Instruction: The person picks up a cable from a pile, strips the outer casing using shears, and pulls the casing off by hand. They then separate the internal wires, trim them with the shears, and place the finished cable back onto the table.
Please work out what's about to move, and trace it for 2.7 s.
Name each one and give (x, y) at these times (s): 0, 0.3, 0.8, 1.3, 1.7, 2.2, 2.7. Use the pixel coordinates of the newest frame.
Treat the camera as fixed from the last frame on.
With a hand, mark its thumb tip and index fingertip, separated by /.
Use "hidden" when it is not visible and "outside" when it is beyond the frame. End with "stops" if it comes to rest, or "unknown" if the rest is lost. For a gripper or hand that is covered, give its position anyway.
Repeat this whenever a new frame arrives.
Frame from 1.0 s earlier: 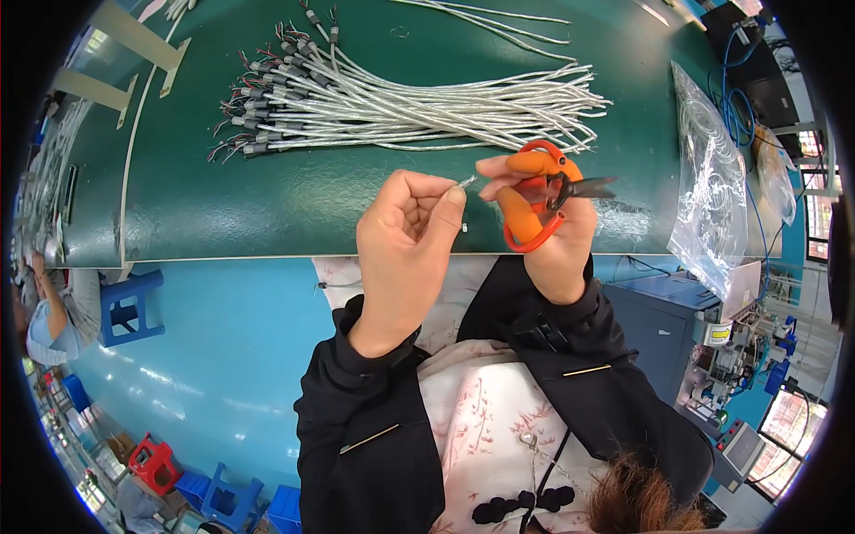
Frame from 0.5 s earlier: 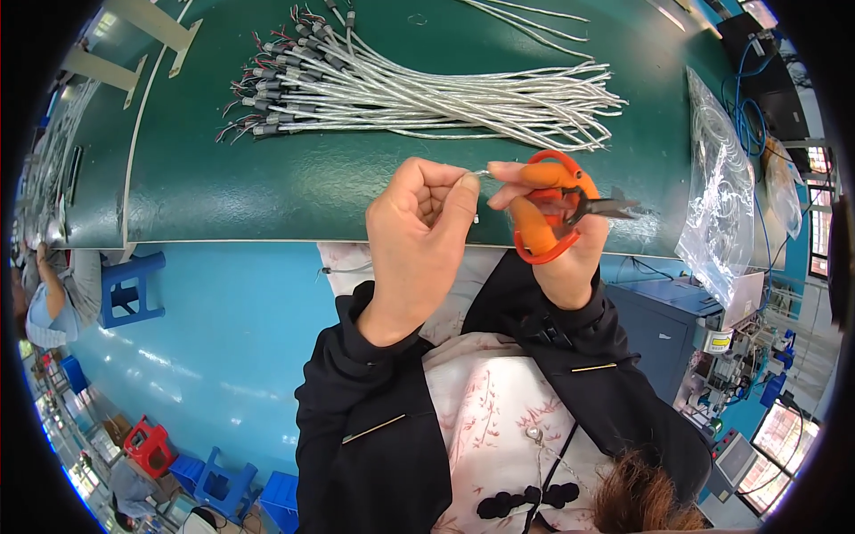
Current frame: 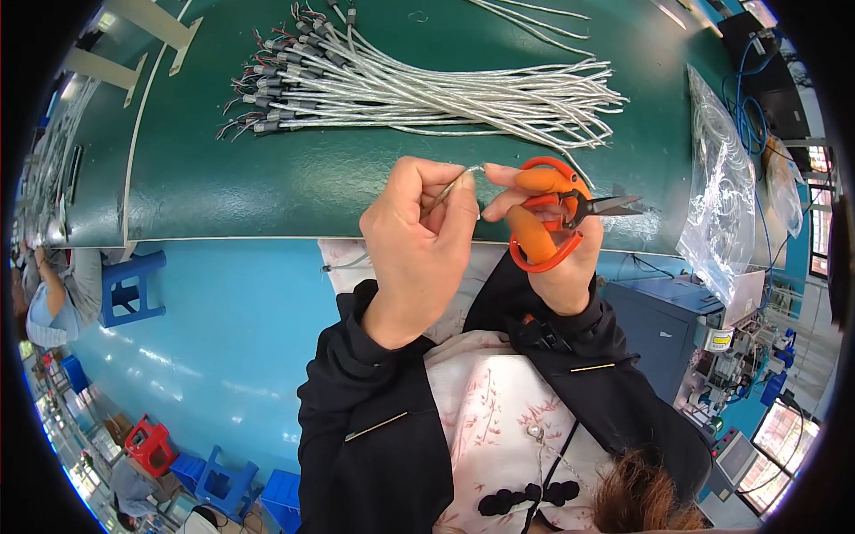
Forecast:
orange-handled shears: (572, 207) (575, 189) (573, 192) (561, 212) (578, 179) (554, 184) (566, 189)
silver braided cable: (454, 184) (460, 182) (459, 184) (476, 179) (477, 180) (480, 180) (470, 174)
left hand: (469, 181)/(457, 181) (469, 184)/(460, 178) (467, 185)/(460, 179) (475, 191)/(475, 200) (476, 194)/(479, 203) (479, 196)/(479, 204) (458, 186)/(470, 196)
right hand: (516, 212)/(520, 172) (529, 203)/(529, 159) (519, 203)/(523, 156) (512, 211)/(514, 165) (526, 193)/(529, 147) (508, 197)/(506, 149) (515, 203)/(509, 151)

